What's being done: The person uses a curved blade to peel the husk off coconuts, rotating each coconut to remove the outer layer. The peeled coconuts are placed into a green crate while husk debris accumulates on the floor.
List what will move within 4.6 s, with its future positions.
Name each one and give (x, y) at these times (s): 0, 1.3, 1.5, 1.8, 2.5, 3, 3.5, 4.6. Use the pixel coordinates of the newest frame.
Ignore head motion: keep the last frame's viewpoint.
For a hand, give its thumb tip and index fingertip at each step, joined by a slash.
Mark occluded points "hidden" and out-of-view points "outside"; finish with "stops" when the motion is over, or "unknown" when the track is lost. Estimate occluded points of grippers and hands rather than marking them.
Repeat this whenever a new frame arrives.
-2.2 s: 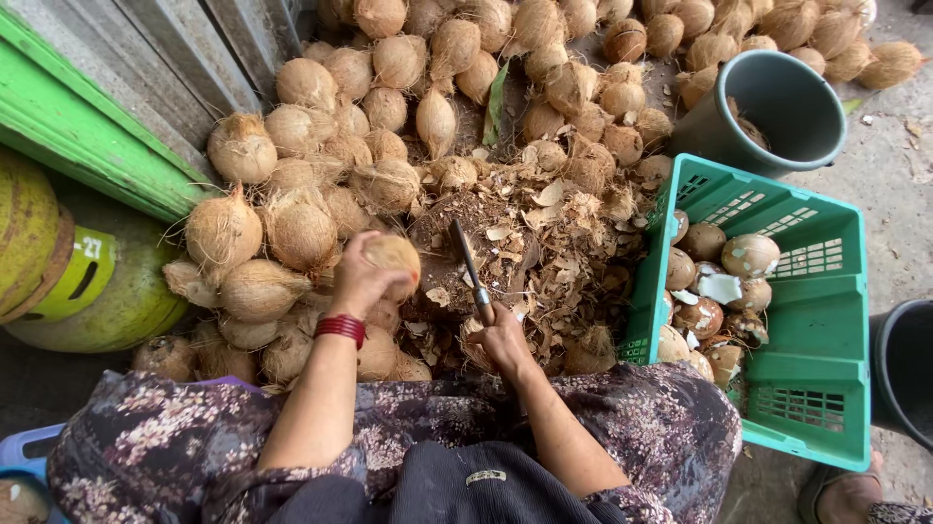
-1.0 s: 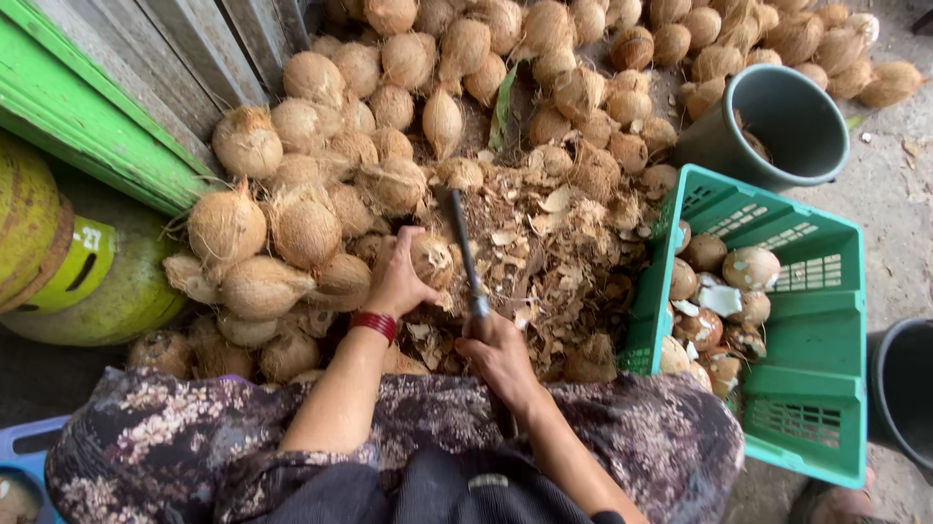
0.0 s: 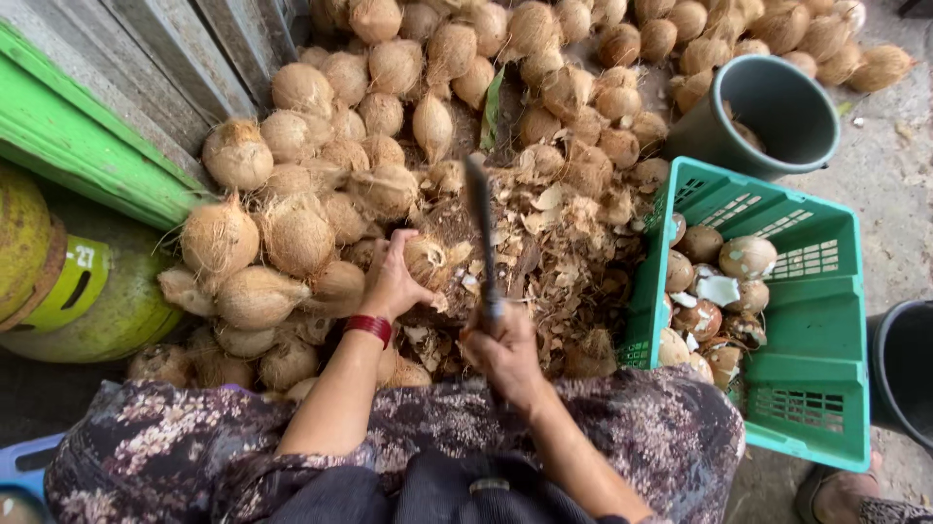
metal cleaver with wooden handle: (490, 279) (451, 302) (464, 292) (491, 284) (457, 289) (454, 287) (460, 296) (491, 281)
right hand: (471, 331)/(478, 334) (455, 353)/(455, 345) (460, 343)/(461, 336) (470, 322)/(472, 327) (454, 342)/(461, 336) (450, 347)/(456, 340) (458, 346)/(459, 343) (466, 332)/(468, 340)

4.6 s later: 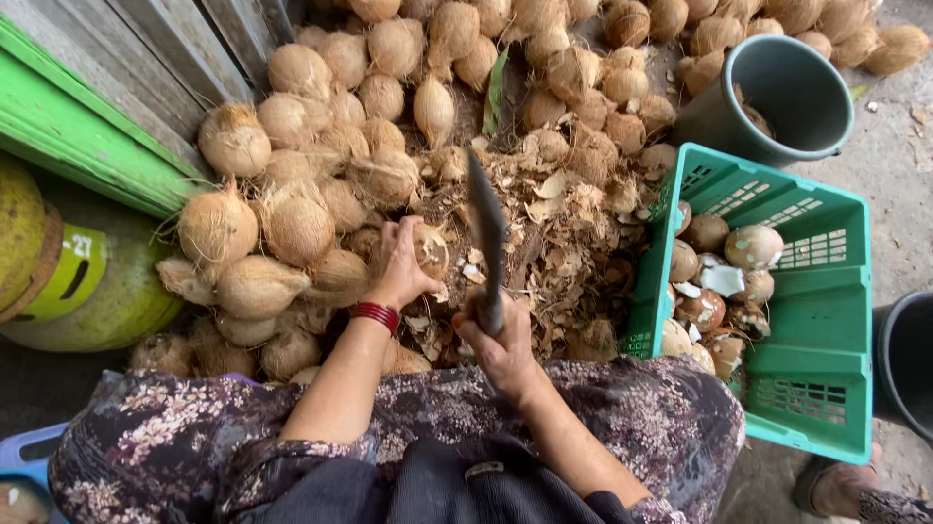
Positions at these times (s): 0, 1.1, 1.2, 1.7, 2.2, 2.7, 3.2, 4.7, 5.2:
metal cleaver with wooden handle: (491, 274) (464, 295) (456, 289) (461, 292) (458, 297) (459, 295) (470, 285) (466, 292) (453, 286)
left hand: (441, 294)/(419, 226) (442, 301)/(417, 235) (440, 301)/(416, 238) (440, 298)/(415, 237) (442, 292)/(410, 229) (440, 288)/(407, 223) (445, 286)/(417, 229) (435, 288)/(422, 238) (426, 272)/(390, 222)
right hand: (466, 324)/(468, 332) (457, 336)/(459, 333) (458, 340)/(458, 338) (455, 344)/(457, 342) (462, 339)/(461, 333) (458, 351)/(463, 343) (463, 330)/(462, 325) (461, 342)/(459, 337) (454, 337)/(457, 331)

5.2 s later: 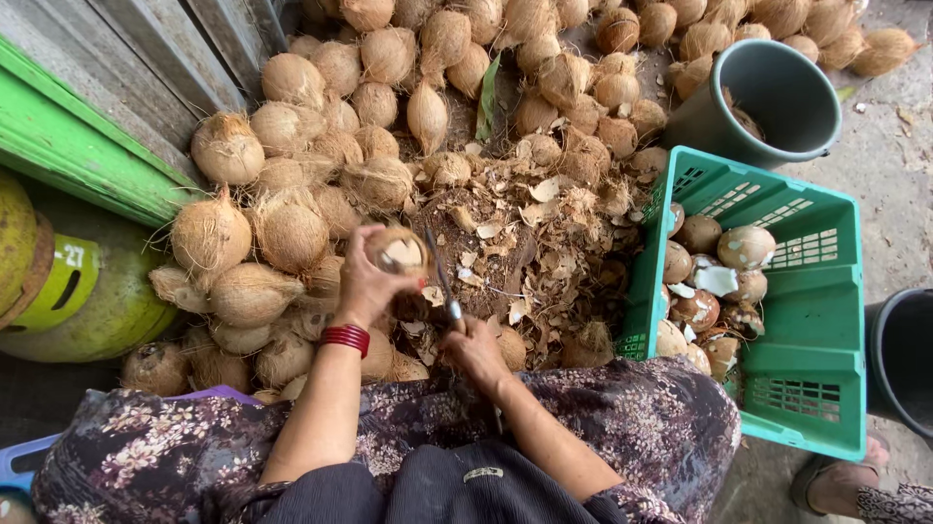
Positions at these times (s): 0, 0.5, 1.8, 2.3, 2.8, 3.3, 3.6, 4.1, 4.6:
metal cleaver with wooden handle: (446, 291) (512, 257) (453, 290) (464, 278) (470, 290) (437, 300) (462, 291) (445, 297) (465, 291)
brown husked coconut: (397, 255) (374, 248) (371, 272) (383, 253) (410, 273) stops
left hand: (418, 278)/(382, 228) (308, 237)/(379, 211) (320, 244)/(374, 225) (353, 245)/(352, 228) (433, 299)/(408, 242) (444, 292)/(411, 236) (438, 303)/(407, 238) stops
right hand: (448, 343)/(451, 336) (481, 316)/(486, 300) (459, 341)/(461, 325) (464, 340)/(466, 313) (462, 331)/(469, 326) (451, 342)/(450, 338) (463, 331)/(459, 329) (446, 340)/(443, 328) (464, 336)/(465, 332)

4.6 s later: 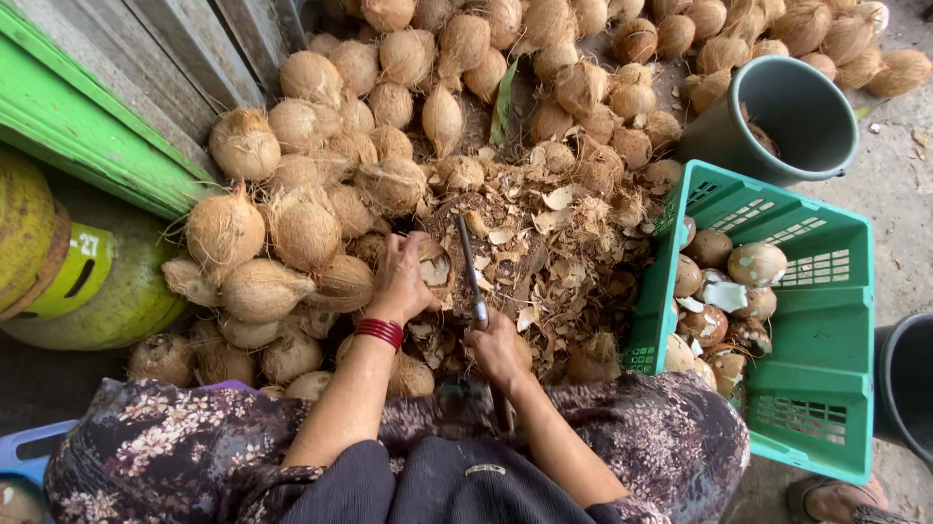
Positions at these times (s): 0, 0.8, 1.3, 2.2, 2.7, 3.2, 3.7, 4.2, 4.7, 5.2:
metal cleaver with wooden handle: (475, 291) (477, 278) (479, 277) (470, 273) (486, 277) (477, 290) (485, 271) (462, 284) (466, 276) (465, 285)
left hand: (444, 305)/(424, 236) (444, 295)/(426, 236) (442, 293)/(424, 236) (430, 288)/(422, 232) (437, 295)/(429, 228) (436, 297)/(430, 235) (437, 304)/(429, 241) (444, 296)/(426, 229) (434, 300)/(419, 234) (440, 295)/(424, 235)
right hand: (473, 335)/(474, 331) (462, 329)/(469, 333) (465, 321)/(461, 312) (470, 333)/(463, 312) (462, 322)/(467, 323) (453, 336)/(458, 332) (469, 322)/(472, 324) (463, 332)/(463, 330) (464, 326)/(467, 325) (461, 333)/(463, 332)

